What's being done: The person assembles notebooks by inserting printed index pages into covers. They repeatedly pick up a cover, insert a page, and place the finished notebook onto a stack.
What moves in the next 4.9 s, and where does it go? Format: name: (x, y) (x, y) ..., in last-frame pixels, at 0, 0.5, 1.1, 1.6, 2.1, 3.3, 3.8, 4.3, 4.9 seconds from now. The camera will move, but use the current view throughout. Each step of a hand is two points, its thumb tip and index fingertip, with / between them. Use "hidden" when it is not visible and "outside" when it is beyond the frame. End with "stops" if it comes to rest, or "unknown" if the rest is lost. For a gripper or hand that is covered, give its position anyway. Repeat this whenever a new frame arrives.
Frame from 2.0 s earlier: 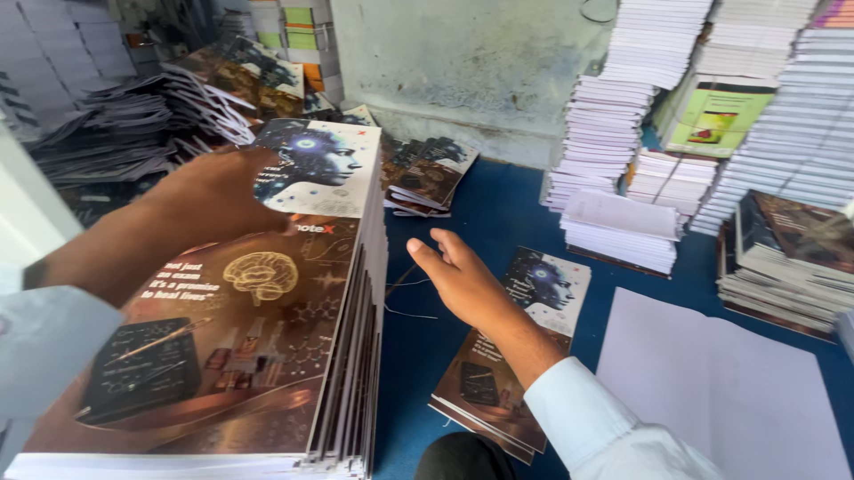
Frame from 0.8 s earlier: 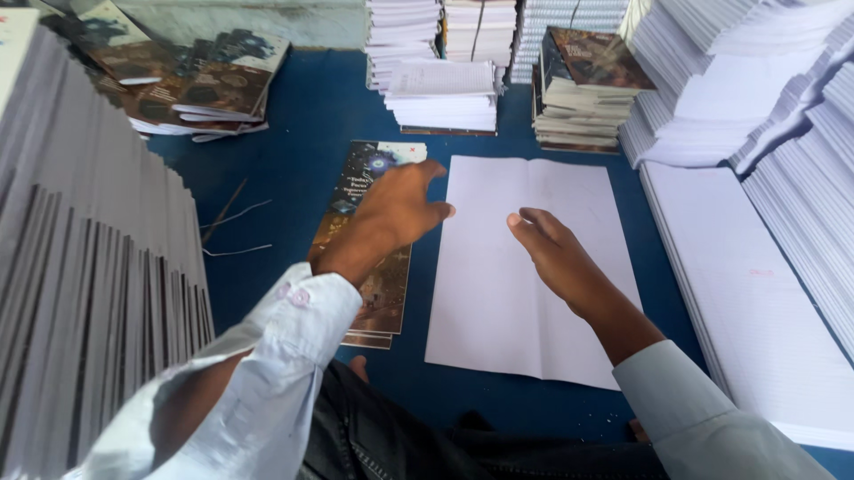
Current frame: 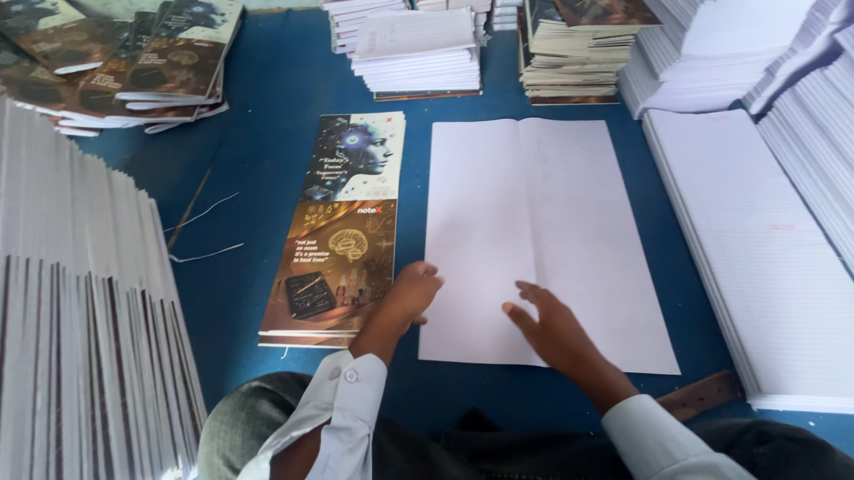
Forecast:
folded white index sheet: (535, 233) (535, 233) (533, 234) (528, 231) (539, 225) (547, 220) (547, 216) (544, 214) (537, 210)
folded bundle of ruled pages: (755, 236) (755, 236) (755, 236) (755, 236) (755, 236) (760, 227) (748, 231) (732, 234) (732, 223)
left hand: (442, 276)/(435, 269) (434, 286)/(430, 286) (451, 290)/(430, 278) (453, 276)/(447, 286) (457, 276)/(448, 283) (441, 275)/(432, 280) (434, 268)/(420, 269) (432, 265)/(416, 264) (427, 257)/(407, 252)
right hand: (507, 307)/(522, 285) (501, 335)/(513, 307) (487, 363)/(505, 317) (526, 334)/(538, 291) (637, 278)/(657, 246) (699, 278)/(709, 272) (742, 273)/(812, 287) (733, 277)/(803, 291) (775, 248)/(779, 243)

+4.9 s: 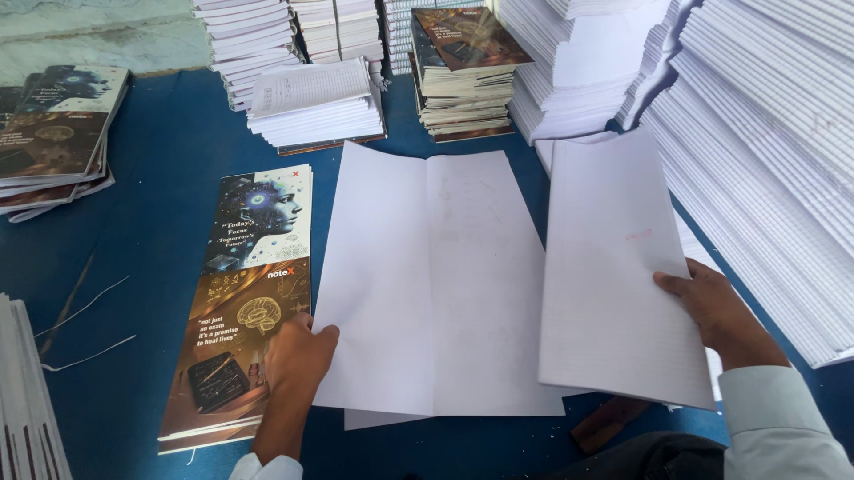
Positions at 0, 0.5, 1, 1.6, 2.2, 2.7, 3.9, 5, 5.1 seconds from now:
folded white index sheet: (431, 273) (405, 285) (386, 289) (388, 292) (427, 279) (453, 282) (434, 270) (412, 270) (413, 272)
folded bundle of ruled pages: (614, 260) (514, 266) (449, 282) (445, 288) (466, 284) hidden hidden hidden hidden
left hand: (333, 332)/(314, 327) (323, 334)/(305, 322) (332, 340)/(320, 336) (336, 340)/(325, 338) (426, 337)/(415, 337) (438, 310)/(447, 329) (362, 289)/(383, 299) (352, 272)/(357, 266) (343, 270)/(354, 272)
right hand: (659, 275)/(664, 268) (561, 278)/(562, 267) (491, 299)/(504, 281) (485, 304)/(500, 285) (489, 305)/(501, 291) (490, 305)/(497, 302) (478, 290)/(469, 295) (473, 299)/(466, 297) (474, 299)/(466, 297)

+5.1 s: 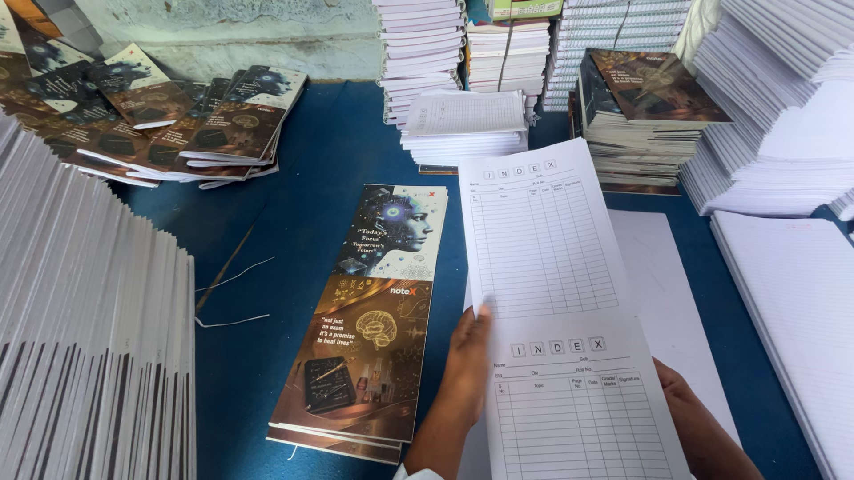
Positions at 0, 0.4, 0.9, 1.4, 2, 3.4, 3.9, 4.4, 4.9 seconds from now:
folded white index sheet: (555, 325) (553, 324) (548, 328) (568, 327) (586, 343) stops
left hand: (489, 309)/(491, 309) (490, 311)/(502, 310) (499, 314)/(505, 316) (515, 314)/(521, 310) (533, 326)/(540, 328) (425, 361)/(386, 325) (410, 313)/(404, 319) (391, 309)/(384, 294) (405, 359)/(393, 340)
right hand: (620, 373)/(606, 366) (618, 376)/(603, 369) (606, 381)/(596, 368) (676, 328)/(618, 351) (635, 345)/(618, 358) (621, 360)/(625, 348) (625, 355)/(629, 347) stops

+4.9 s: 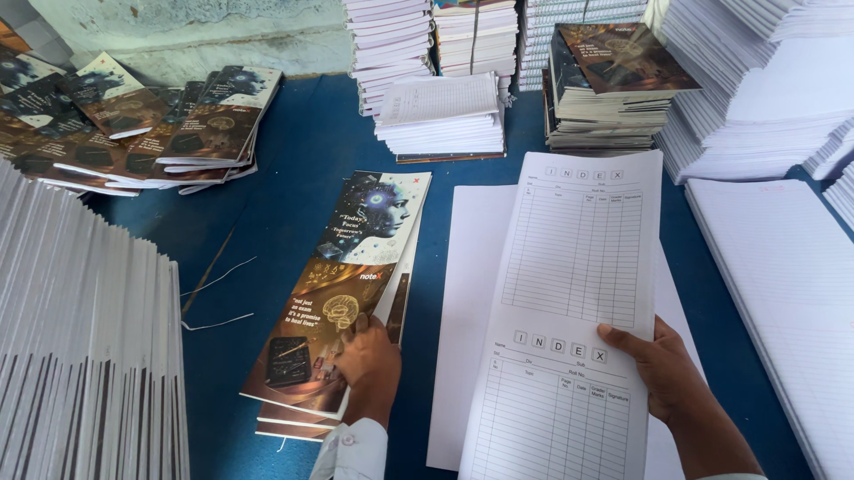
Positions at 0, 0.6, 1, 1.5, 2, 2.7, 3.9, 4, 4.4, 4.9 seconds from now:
folded white index sheet: (566, 320) (567, 318) (570, 317) (605, 306) (613, 309) (604, 321) hidden hidden hidden hidden
printed noteX notebook cover: (344, 283) (347, 286) (366, 283) (434, 290) (454, 289) (495, 297) (554, 313) (555, 314) (562, 315) (568, 314)
left hand: (388, 347)/(376, 329) (396, 347)/(383, 307) (414, 327)/(396, 295) (483, 360)/(470, 314) (495, 365)/(492, 325) (501, 362)/(525, 335) (472, 299)/(480, 297) (472, 299)/(488, 300) (471, 302)/(485, 305) (472, 298)/(494, 308)
right hand: (600, 330)/(604, 320) (600, 331)/(604, 320) (600, 329)/(608, 319) (641, 315)/(653, 309) (650, 317)/(660, 314) (643, 329)/(646, 324) (616, 329)/(608, 308) (618, 328)/(609, 305) (630, 323)/(623, 302) (632, 317)/(617, 306)

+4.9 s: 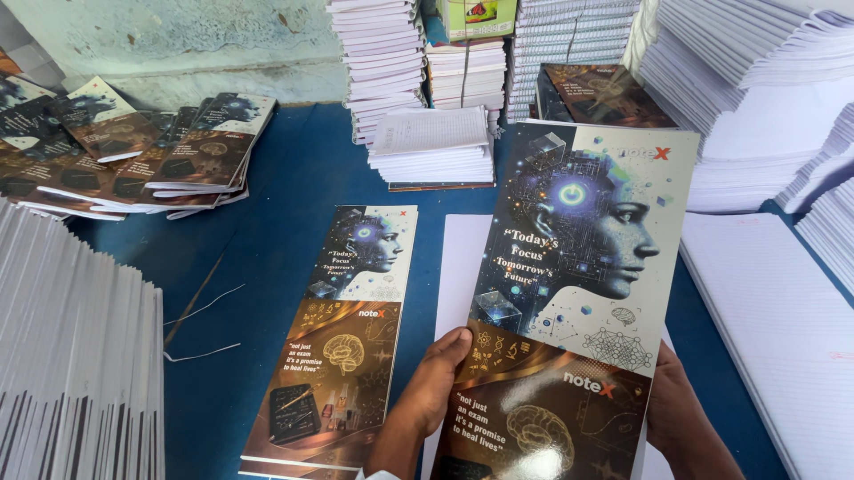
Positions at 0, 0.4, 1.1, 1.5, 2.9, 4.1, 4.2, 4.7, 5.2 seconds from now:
printed noteX notebook cover: (562, 348) (560, 347) (569, 350) (569, 347) (560, 343) (497, 341) (445, 335) hidden hidden
left hand: (465, 329)/(487, 338) (465, 329)/(487, 343) (474, 334)/(493, 340) (485, 341)/(501, 341) (492, 344)/(501, 343) (407, 349)/(420, 312) (362, 347)/(379, 309) outside unknown
right hand: (623, 349)/(607, 337) (618, 352)/(603, 339) (621, 357)/(613, 341) (624, 352)/(611, 342) (663, 311)/(624, 319) (580, 324)/(572, 293) (546, 336)/(542, 299) outside/(196, 352) unknown

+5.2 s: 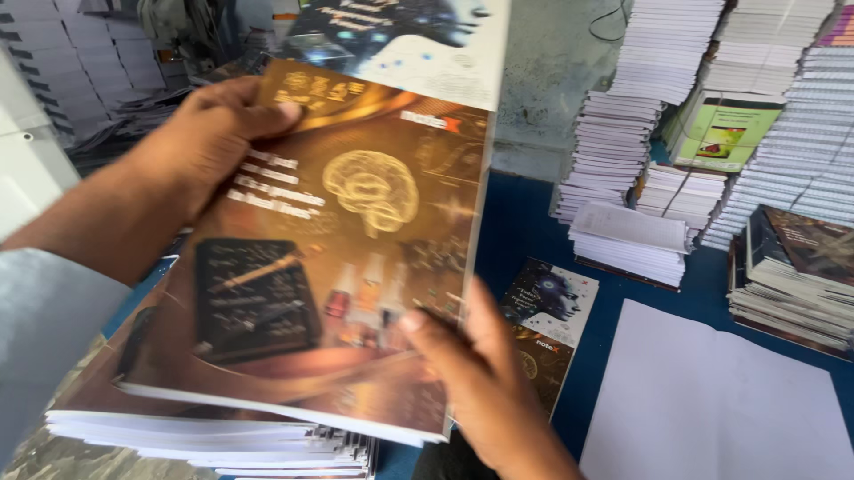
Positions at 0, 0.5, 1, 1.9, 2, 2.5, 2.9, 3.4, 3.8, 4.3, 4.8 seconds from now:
printed noteX notebook cover: (360, 153) (252, 236) (254, 245) (259, 253) (259, 253) (262, 259) (331, 226) stops
left hand: (291, 107)/(309, 102) (216, 199)/(224, 208) (225, 221)/(212, 225) (221, 243)/(211, 236) (217, 243)/(205, 245) (209, 243)/(205, 236) (234, 219)/(231, 216) (464, 188)/(461, 179) (674, 304)/(659, 285) (654, 403)/(646, 409) (606, 429)/(603, 438)
right hand: (411, 314)/(422, 268) (283, 362)/(316, 315) (274, 370)/(319, 312) (325, 385)/(339, 337) (323, 392)/(334, 337) (324, 405)/(342, 342) (405, 383)/(402, 338) (577, 366)/(562, 325) (736, 425)/(726, 405) outside outside

